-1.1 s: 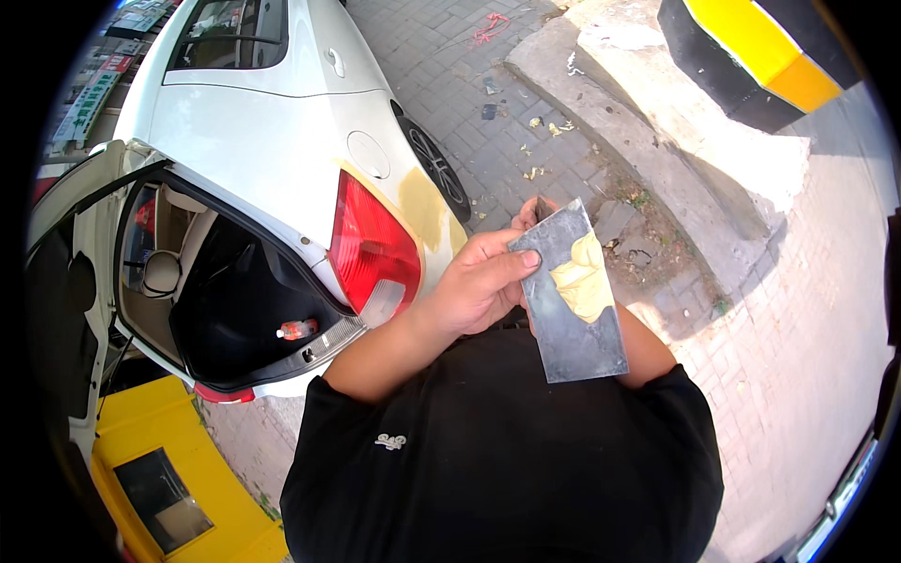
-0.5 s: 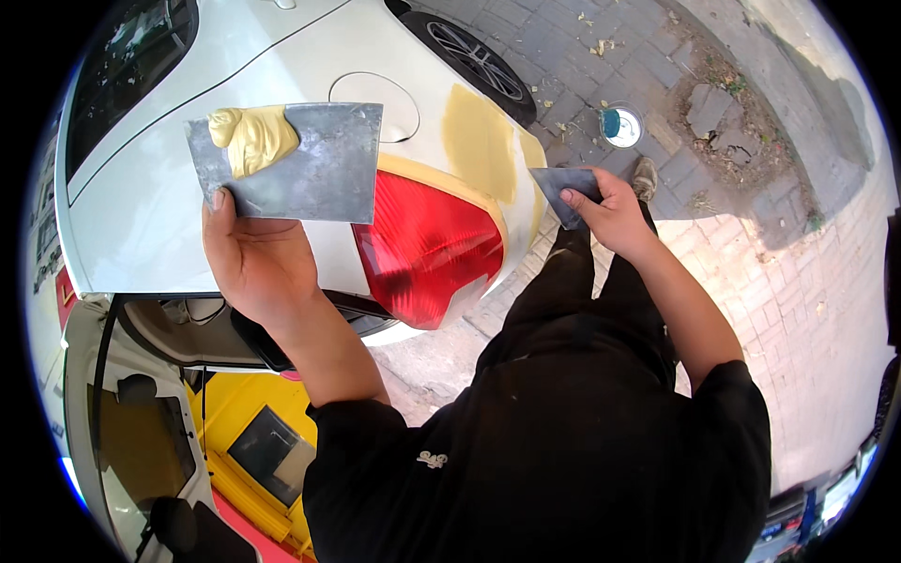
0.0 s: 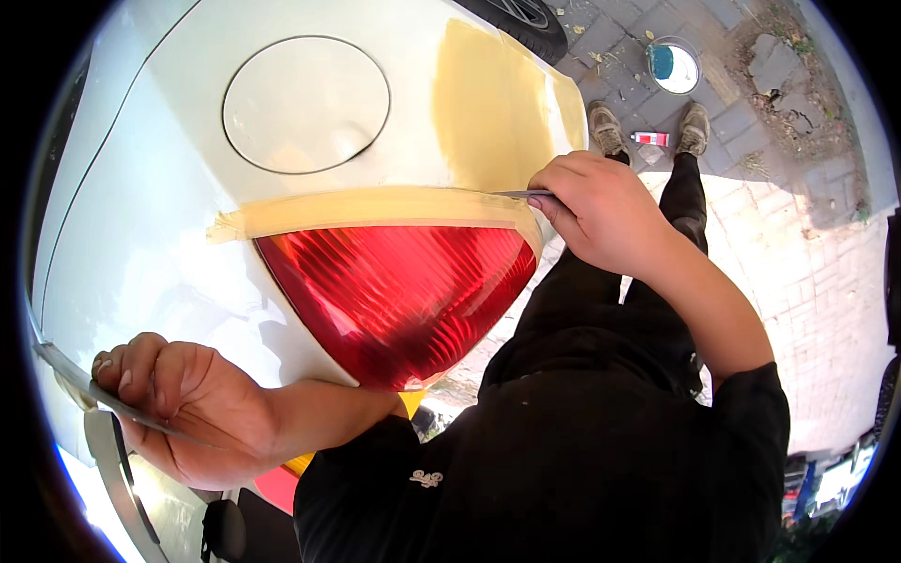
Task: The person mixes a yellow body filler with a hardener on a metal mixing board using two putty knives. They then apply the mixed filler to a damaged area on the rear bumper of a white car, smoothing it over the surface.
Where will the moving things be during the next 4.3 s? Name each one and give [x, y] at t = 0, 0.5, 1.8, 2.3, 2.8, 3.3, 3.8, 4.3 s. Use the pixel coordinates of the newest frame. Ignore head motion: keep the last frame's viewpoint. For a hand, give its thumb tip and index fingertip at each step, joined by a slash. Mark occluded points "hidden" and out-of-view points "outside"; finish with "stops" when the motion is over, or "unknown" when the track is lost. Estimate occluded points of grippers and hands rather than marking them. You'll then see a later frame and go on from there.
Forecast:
metal mixing board with yellow filler: [120, 405] [108, 464] [98, 460] [95, 452] [96, 449] [97, 446] [133, 400] [647, 439]
small gray putty knife: [527, 194] [532, 194] [524, 197] [532, 197] [539, 196] [563, 189] [618, 172] [694, 307]
left hand: [121, 418]/[102, 382] [107, 454]/[94, 413] [105, 460]/[94, 425] [107, 462]/[96, 425] [110, 452]/[99, 423] [105, 443]/[101, 419] [132, 422]/[102, 359] [523, 435]/[604, 358]
right hand: [543, 203]/[547, 193] [546, 204]/[543, 191] [546, 208]/[545, 194] [560, 205]/[555, 196] [570, 203]/[561, 193] [596, 196]/[590, 185] [626, 167]/[615, 144] [637, 407]/[660, 328]

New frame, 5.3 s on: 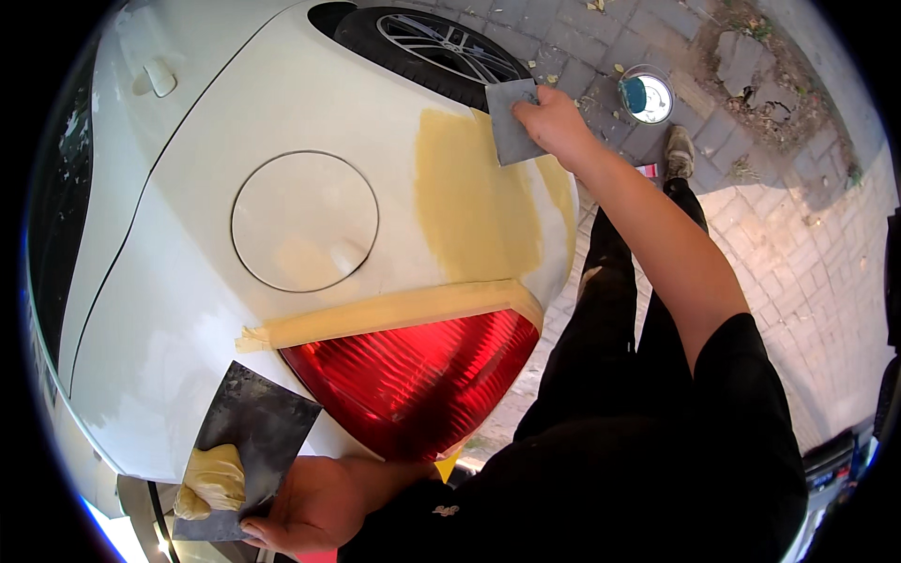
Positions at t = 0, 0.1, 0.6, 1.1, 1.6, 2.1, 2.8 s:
metal mixing board with yellow filler: [242, 450] [241, 449] [268, 470] [251, 477] stops
small gray putty knife: [517, 121] [515, 99] [495, 100] [494, 109] [496, 117] [498, 128] [498, 150]
left hand: [248, 527]/[204, 505] [248, 528]/[203, 505] [251, 534]/[209, 518] [249, 511]/[208, 493] [254, 503]/[214, 486] [256, 507]/[215, 488] [256, 520]/[213, 499]
right hand: [517, 106]/[521, 111] [513, 88]/[523, 94] [494, 90]/[508, 92] [493, 102]/[500, 108] [491, 111]/[497, 108] [494, 117]/[505, 115] [496, 143]/[500, 145]

